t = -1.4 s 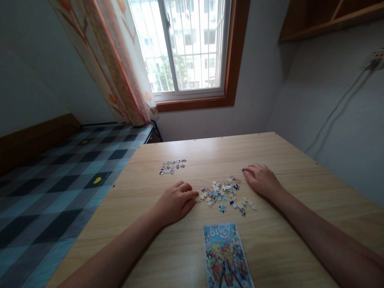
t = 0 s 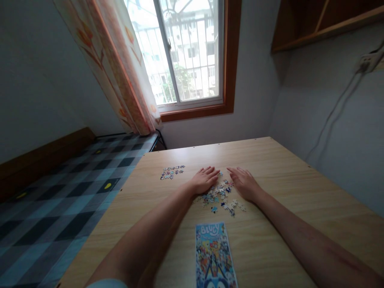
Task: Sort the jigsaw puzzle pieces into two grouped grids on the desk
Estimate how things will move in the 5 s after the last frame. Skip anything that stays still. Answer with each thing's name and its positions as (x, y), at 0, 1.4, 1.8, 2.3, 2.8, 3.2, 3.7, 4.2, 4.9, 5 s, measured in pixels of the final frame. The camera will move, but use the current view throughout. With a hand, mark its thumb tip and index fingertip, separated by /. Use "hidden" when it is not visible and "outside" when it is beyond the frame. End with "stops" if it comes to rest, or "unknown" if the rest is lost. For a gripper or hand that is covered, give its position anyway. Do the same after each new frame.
light blue puzzle piece: (220, 174) (180, 179) (178, 179) (177, 179) (176, 177) stops
left hand: (217, 177)/(219, 171) (186, 188)/(180, 184) (185, 189)/(179, 186) (184, 188)/(178, 183) (182, 186)/(177, 183) (183, 187)/(176, 183) (183, 186)/(177, 179) stops
right hand: (232, 174)/(227, 169) (233, 183)/(230, 178) (234, 181)/(230, 179) (234, 179)/(230, 179) stops

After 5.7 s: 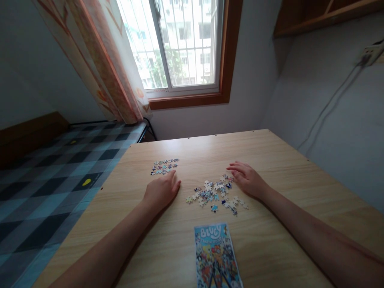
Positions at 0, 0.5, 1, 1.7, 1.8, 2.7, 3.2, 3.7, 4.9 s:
left hand: (178, 181)/(174, 173) (188, 189)/(179, 194) stops
right hand: (233, 172)/(227, 170) (227, 177)/(219, 175) (230, 179)/(226, 176) (243, 192)/(240, 194) (241, 200)/(237, 199) (241, 206)/(238, 208) (239, 198)/(244, 204) (233, 194)/(232, 198) (224, 203)/(221, 204)

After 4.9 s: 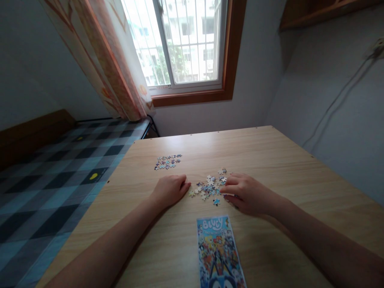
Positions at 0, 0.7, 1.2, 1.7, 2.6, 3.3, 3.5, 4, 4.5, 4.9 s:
left hand: (189, 183)/(181, 188) (187, 190)/(189, 190) (186, 196)/(190, 193) (184, 195)/(189, 194) (196, 190)/(196, 190) (184, 179)/(189, 180) (186, 184)/(194, 185) (196, 195)/(201, 196) (195, 197)/(202, 194) (200, 205)/(206, 204)
right hand: (226, 197)/(222, 198) (233, 178)/(229, 177) (234, 174)/(231, 174) (234, 174)/(230, 175) (219, 196)/(211, 191) (225, 185)/(220, 186) (226, 184)/(221, 185) (223, 193)/(215, 191) (224, 190)/(218, 189) (224, 189)/(218, 189)

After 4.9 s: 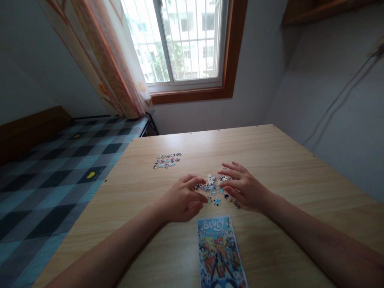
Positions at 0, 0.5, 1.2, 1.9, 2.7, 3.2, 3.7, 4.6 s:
multicolored puzzle piece: hidden hidden (239, 202) (241, 213) (215, 195) (189, 169) (182, 172) (178, 165)
left hand: (201, 205)/(207, 204) (202, 207)/(211, 195) (203, 207)/(212, 196) (188, 181)/(188, 184) (208, 208)/(218, 202) (188, 178)/(193, 178) (181, 180)/(182, 182) (181, 177)/(179, 171)
right hand: (226, 189)/(220, 189) (231, 186)/(228, 192) (241, 203)/(244, 208) (244, 214)/(246, 214) (221, 198)/(219, 200) (236, 176)/(229, 174) (238, 176)/(230, 174) (235, 178)/(228, 177)

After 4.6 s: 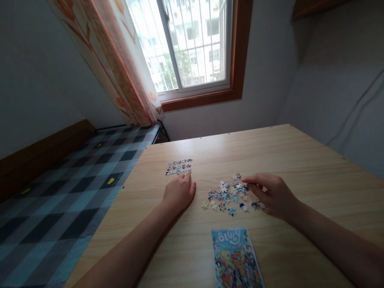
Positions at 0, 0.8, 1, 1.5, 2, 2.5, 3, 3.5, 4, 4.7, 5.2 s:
left hand: (193, 183)/(190, 176) (193, 181)/(190, 173) (194, 180)/(189, 173) (196, 180)/(195, 173) (204, 194)/(197, 200) (205, 193)/(197, 200) (206, 195)/(197, 200) (207, 199)/(196, 201) (204, 193)/(196, 200) (203, 193)/(195, 199) (205, 196)/(196, 201)
right hand: (250, 185)/(242, 184) (247, 186)/(240, 186) (247, 186)/(239, 186) (251, 182)/(243, 181) (259, 166)/(253, 161) (246, 173)/(238, 172) (254, 167)/(245, 167) (252, 179)/(245, 177) (261, 179)/(255, 178) (262, 202)/(254, 202) (266, 208)/(258, 208)

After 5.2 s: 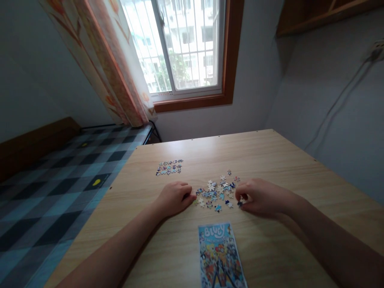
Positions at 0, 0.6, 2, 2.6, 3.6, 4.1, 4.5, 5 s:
dark blue puzzle piece: (240, 204) (234, 187) (180, 173) stops
left hand: (194, 196)/(185, 201) (195, 196)/(187, 201) (177, 176)/(181, 176) (175, 178)/(176, 175) (178, 177)/(179, 177) (177, 177)/(179, 178) (199, 193)/(203, 185) (207, 207)/(214, 190)
right hand: (249, 205)/(242, 206) (233, 190)/(237, 188) (248, 168)/(241, 163) (248, 171)/(242, 173) (243, 173)/(238, 175) (243, 173)/(238, 175) (230, 188)/(218, 183) (221, 193)/(214, 188)

